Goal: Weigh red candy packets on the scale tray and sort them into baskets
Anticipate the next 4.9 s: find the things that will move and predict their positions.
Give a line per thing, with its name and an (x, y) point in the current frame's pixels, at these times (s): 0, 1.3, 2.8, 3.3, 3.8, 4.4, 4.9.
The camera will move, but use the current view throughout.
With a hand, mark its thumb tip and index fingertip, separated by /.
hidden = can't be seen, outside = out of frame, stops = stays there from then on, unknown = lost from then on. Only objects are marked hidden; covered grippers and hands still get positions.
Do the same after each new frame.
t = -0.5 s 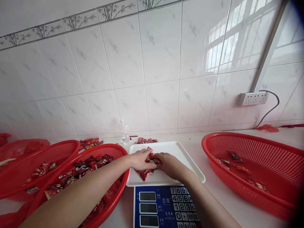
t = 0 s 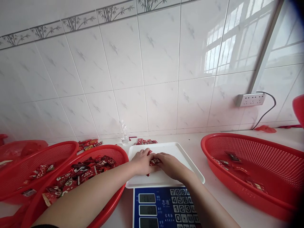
bunch of red candy packets: (153, 161) (144, 153) (158, 141) (194, 152) (251, 168) hidden hidden
left hand: (160, 170)/(157, 159) (146, 155)/(147, 149) (162, 134)/(160, 136) unknown
right hand: (161, 164)/(153, 161) (146, 181)/(141, 180) (157, 152)/(154, 152) unknown

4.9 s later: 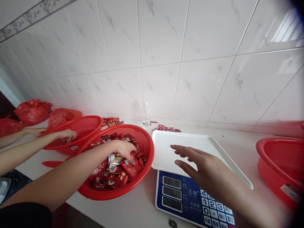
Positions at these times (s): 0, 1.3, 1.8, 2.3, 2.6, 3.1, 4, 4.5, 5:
large square red packet: (131, 167) (178, 147) stops
oblong red candy with yellow lettering: hidden hidden hidden (162, 147) (184, 156) stops
small red candy with yellow lettering: hidden hidden hidden (157, 152) (165, 155) stops
right hand: (178, 159)/(170, 147) (187, 159)/(177, 144) (189, 161)/(179, 146) (190, 161)/(179, 145) (193, 160)/(182, 145) (196, 159)/(183, 142) (191, 162)/(179, 146) stops

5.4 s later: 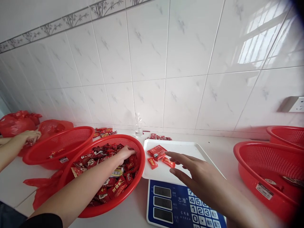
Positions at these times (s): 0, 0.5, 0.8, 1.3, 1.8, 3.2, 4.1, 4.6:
large square red packet: (158, 152) (158, 152) (158, 152) (158, 152) (158, 152) (167, 149) (167, 146) (153, 153)
oblong red candy with yellow lettering: (169, 162) (169, 162) (169, 162) (169, 162) (169, 162) (169, 162) (174, 151) (172, 179)
dark red packet with white emblem: hidden (136, 139) (159, 159) (169, 166) (168, 164) (171, 161) (169, 147) (167, 171)
left hand: (138, 151)/(135, 150) (138, 141)/(138, 137) (160, 160)/(166, 154) (181, 179)/(174, 156) (138, 152)/(138, 153) (180, 168)/(174, 150) (167, 151)/(172, 144) (162, 179)/(170, 170)
right hand: (173, 166)/(163, 153) (176, 165)/(166, 152) (179, 164)/(169, 150) (181, 165)/(171, 150) (183, 161)/(174, 148) (188, 160)/(177, 146) stops

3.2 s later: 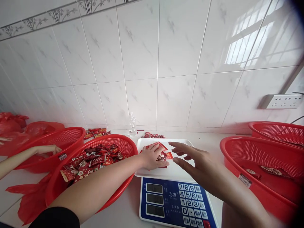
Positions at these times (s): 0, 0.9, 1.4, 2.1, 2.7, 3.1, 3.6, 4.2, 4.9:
large square red packet: (158, 147) (158, 144) (144, 151) hidden hidden hidden hidden hidden hidden
oblong red candy with yellow lettering: (169, 155) (164, 148) (163, 175) (149, 158) (155, 155) (124, 124) hidden hidden hidden
dark red packet with white emblem: (162, 158) (160, 144) (157, 168) (149, 151) (152, 147) (118, 125) hidden hidden hidden
left hand: (171, 165)/(166, 148) (159, 149)/(164, 142) (154, 176)/(162, 167) (143, 159)/(149, 152) (148, 156)/(151, 149) (123, 132)/(124, 125) unknown
right hand: (176, 156)/(167, 143) (175, 157)/(168, 144) (175, 158)/(168, 144) (173, 158)/(166, 144) (175, 157)/(167, 144) (172, 156)/(166, 144) (164, 155)/(161, 145) (168, 157)/(163, 145) (167, 161)/(161, 147)

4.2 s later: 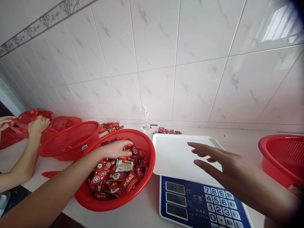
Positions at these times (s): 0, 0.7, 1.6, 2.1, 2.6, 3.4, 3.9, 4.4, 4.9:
oblong red candy with round logo: hidden (138, 153) (178, 145) stops
small dark red candy: hidden (137, 149) (184, 161) stops
white and yellow candy packet: (124, 165) (124, 165) (133, 161) (165, 151) (172, 151) (170, 149) stops
dark red packet with white emblem: hidden hidden hidden hidden hidden hidden (140, 154) (152, 140) (176, 154)
red packet with white-edged wrapper: hidden hidden hidden hidden hidden hidden hidden (167, 156) (202, 139)
left hand: (131, 152)/(133, 144) (140, 152)/(138, 152) (130, 169)/(137, 162) (173, 157)/(171, 140) (184, 146)/(181, 137) (142, 179)/(146, 175) (138, 160)/(140, 156) (159, 148)/(159, 142) (175, 156)/(176, 147)
right hand: (195, 158)/(187, 143) (196, 163)/(186, 146) (197, 163)/(185, 145) (198, 162)/(188, 145) (202, 162)/(191, 144) (194, 164)/(183, 148) (196, 164)/(185, 148) (177, 157)/(172, 134) (203, 139)/(201, 126)

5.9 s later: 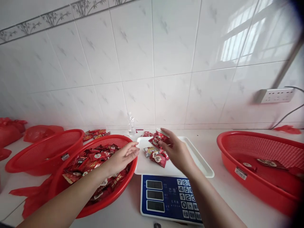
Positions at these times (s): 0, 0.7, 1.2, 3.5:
red packet with white-edged wrapper: (159, 139) (124, 161) hidden hidden
left hand: (139, 152)/(140, 144) (121, 204)/(127, 182) (119, 203)/(127, 181) (120, 201)/(124, 184)
right hand: (159, 142)/(159, 131) (125, 161)/(123, 162) (123, 166)/(121, 165) (140, 156)/(139, 147)

